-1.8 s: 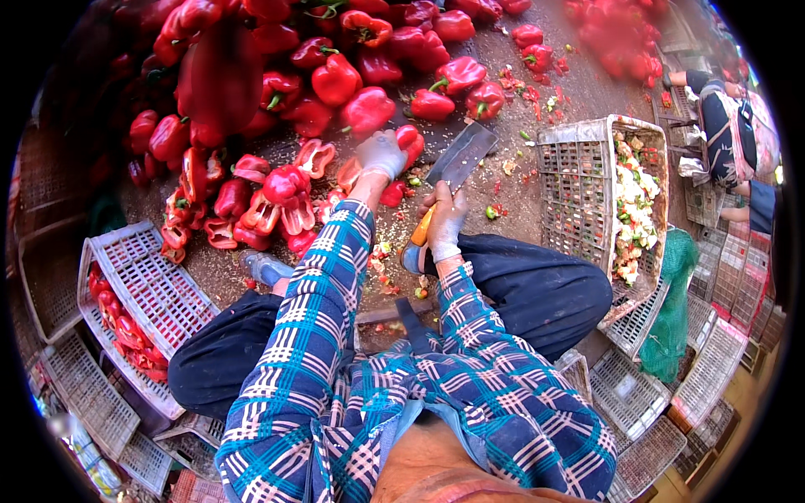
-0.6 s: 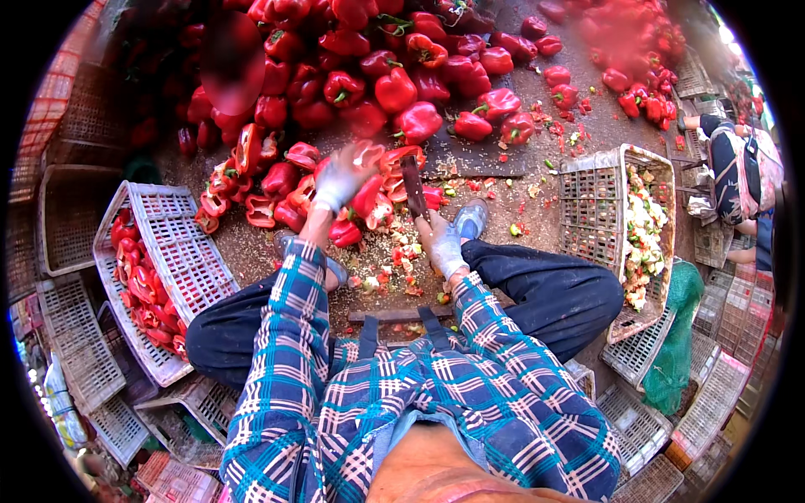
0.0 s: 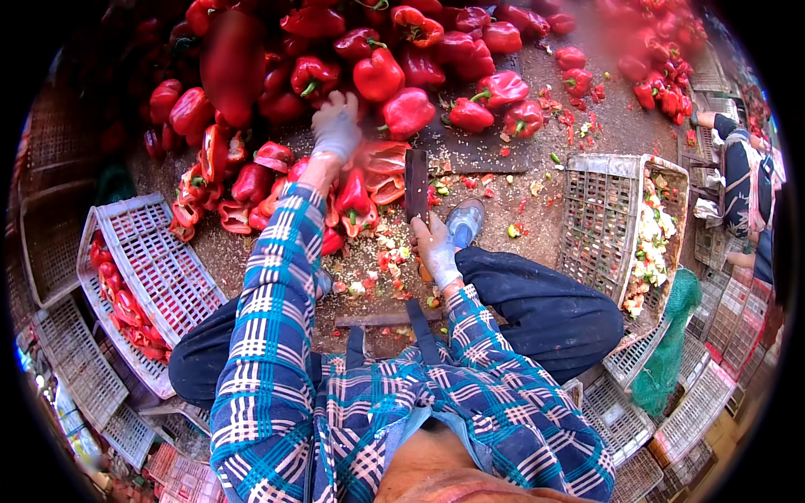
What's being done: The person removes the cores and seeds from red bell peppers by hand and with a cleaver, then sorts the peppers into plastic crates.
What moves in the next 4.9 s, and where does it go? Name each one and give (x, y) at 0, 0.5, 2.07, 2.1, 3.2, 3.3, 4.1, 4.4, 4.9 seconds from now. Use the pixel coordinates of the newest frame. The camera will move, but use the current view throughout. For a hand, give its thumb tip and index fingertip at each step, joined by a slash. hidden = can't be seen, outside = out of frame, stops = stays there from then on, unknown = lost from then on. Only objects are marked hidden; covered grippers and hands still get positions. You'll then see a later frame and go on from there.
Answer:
cleaver with orange handle: (416, 189) (408, 186) (398, 187) (406, 185) (392, 175) (390, 175) (377, 191) (377, 193) (334, 178)
red bell pepper: (348, 116) (342, 121) (360, 195) (358, 196) hidden hidden hidden hidden hidden
red bell pepper: (314, 77) (314, 77) (314, 77) (314, 77) (355, 152) (367, 169) (311, 176) (311, 176) hidden
red bell pepper: (283, 108) (283, 108) (283, 108) (283, 108) (283, 108) (283, 108) (234, 104) (245, 102) (301, 164)
left hand: (358, 128)/(348, 97) (342, 111)/(315, 115) (362, 203)/(353, 175) (361, 194)/(349, 163) (340, 139)/(349, 138) (361, 153)/(369, 151) (248, 108)/(218, 97) (259, 99)/(232, 96) (288, 149)/(311, 148)
right hand: (414, 220)/(414, 223) (406, 218)/(405, 220) (403, 216)/(402, 216) (407, 216)/(405, 216) (399, 207)/(402, 189) (392, 205)/(397, 191) (389, 222)/(387, 214) (391, 218)/(393, 213) (353, 211)/(350, 189)

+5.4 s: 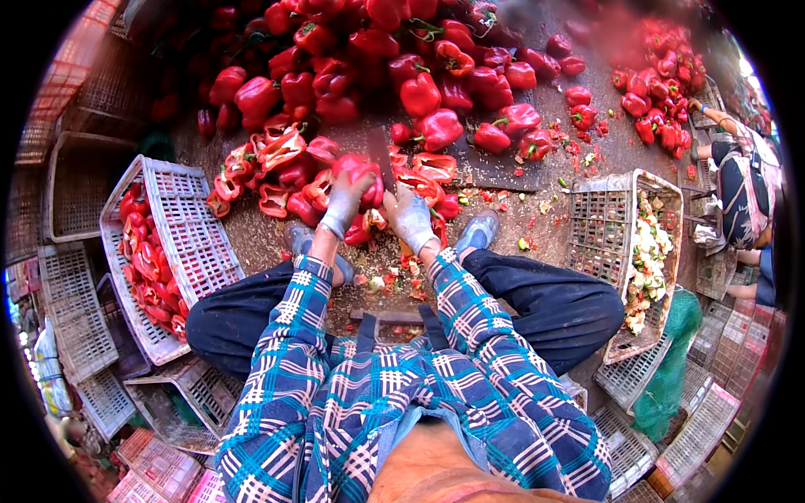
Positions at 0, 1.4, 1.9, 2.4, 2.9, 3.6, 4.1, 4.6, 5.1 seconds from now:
cleaver with orange handle: (382, 166) (440, 185) (443, 180) (409, 173) (405, 181) (491, 191) (476, 186) (448, 166) (423, 172)
small red bell pepper: (402, 132) hidden (399, 134) (400, 168) (369, 165) hidden hidden hidden hidden
bright red bell pepper: (420, 94) (420, 94) (420, 94) (420, 94) (420, 94) (420, 94) (421, 100) (405, 123) (384, 165)
left hand: (371, 170)/(360, 168) (398, 153)/(402, 143) (407, 121)/(410, 124) (399, 155)/(406, 161) (379, 163)/(357, 145) (391, 121)/(389, 91) (407, 128)/(406, 99) (384, 120)/(398, 124) (391, 166)/(373, 139)
right hand: (386, 193)/(392, 191) (435, 210)/(432, 209) (439, 205)/(439, 201) (418, 207)/(426, 184) (416, 221)/(420, 207) (479, 207)/(475, 215) (467, 205)/(462, 213) (444, 201)/(451, 187) (427, 199)/(428, 199)

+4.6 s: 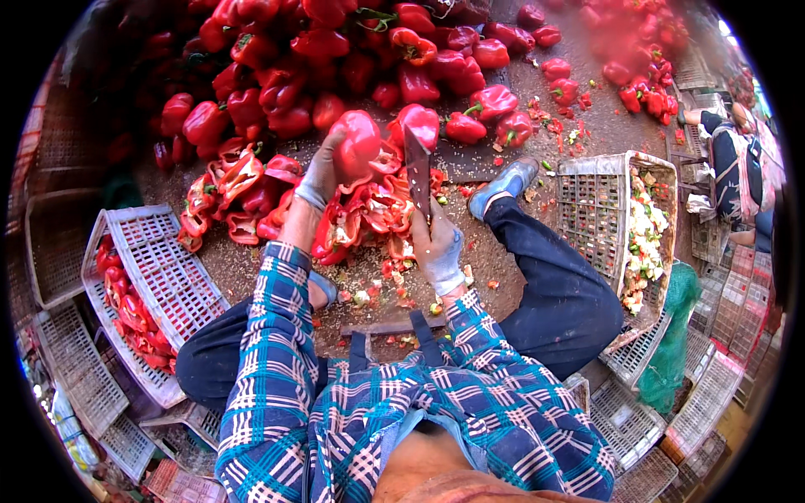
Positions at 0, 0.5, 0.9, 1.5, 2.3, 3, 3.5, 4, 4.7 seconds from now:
cleaver with orange handle: (418, 174) (392, 185) (405, 188) (405, 189) (360, 183) (470, 171) (467, 155) (404, 173) (417, 170)
bright red bell pepper: (356, 145) (343, 191) hidden hidden hidden hidden hidden hidden hidden
small red bell pepper: (328, 112) (328, 112) (318, 121) (304, 135) (342, 187) hidden hidden hidden hidden
glossy red bell pepper: (418, 126) (418, 126) (418, 126) (418, 126) (418, 126) (420, 123) (405, 127) (376, 169) (379, 144)
left hand: (342, 130)/(358, 129) (356, 180)/(334, 150) (335, 125)/(324, 111) (308, 143)/(299, 120) (337, 186)/(336, 166) (434, 139)/(419, 107) (399, 106)/(404, 103) (377, 169)/(364, 140) (281, 94)/(255, 90)
right hand: (418, 213)/(424, 197) (401, 209)/(402, 207) (406, 218)/(404, 220) (405, 218)/(405, 216) (374, 215)/(377, 202) (450, 195)/(443, 199) (449, 192)/(451, 186) (405, 196)/(409, 191) (416, 200)/(412, 202)

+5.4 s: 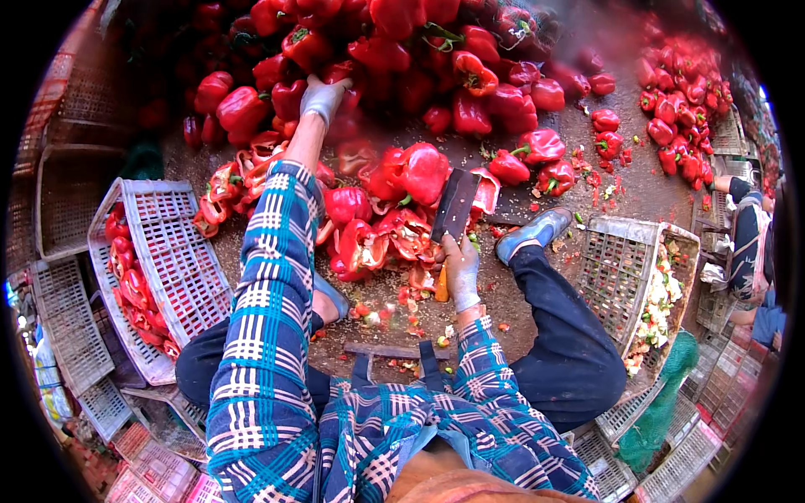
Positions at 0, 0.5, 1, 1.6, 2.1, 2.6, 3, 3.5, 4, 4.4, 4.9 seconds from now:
cleaver with orange handle: (454, 210) (455, 211) (455, 211) (452, 207) (407, 187) (515, 164) (537, 132) stops
large red bell pepper: (340, 98) (364, 101) (367, 108) (364, 120) (381, 186) (340, 213) (364, 231) (370, 256) (370, 268) (358, 242) (187, 260)
pale pepper core: hidden hidden hidden hidden hidden hidden hidden hidden (401, 263) (397, 241) (618, 239)
left hand: (351, 80)/(314, 74) (372, 95)/(324, 76) (376, 94)/(321, 77) (361, 112)/(353, 101) (375, 178)/(374, 156) (327, 222)/(336, 202) (330, 219)/(367, 202) (396, 299)/(378, 220) (392, 302)/(386, 245) (387, 273)/(387, 234) (177, 266)/(156, 227)
right hand: (447, 236)/(443, 236) (447, 236)/(444, 238) (447, 235)/(442, 237) (446, 238)/(449, 231) (411, 226)/(420, 220) (505, 191)/(519, 177) (423, 203)/(434, 142) (392, 267)/(391, 218) (397, 280)/(405, 239) (389, 252)/(404, 230) (605, 234)/(626, 217)

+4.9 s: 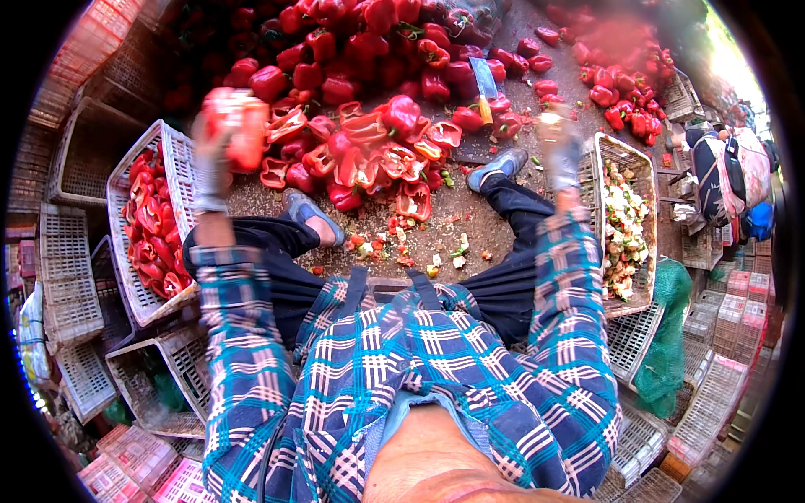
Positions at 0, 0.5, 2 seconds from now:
large red bell pepper: (237, 128) (164, 248) hidden
left hand: (231, 125)/(219, 106) (169, 244)/(151, 238) (330, 150)/(320, 136)
right hand: (538, 120)/(551, 107) (522, 141)/(529, 117) (382, 108)/(384, 111)

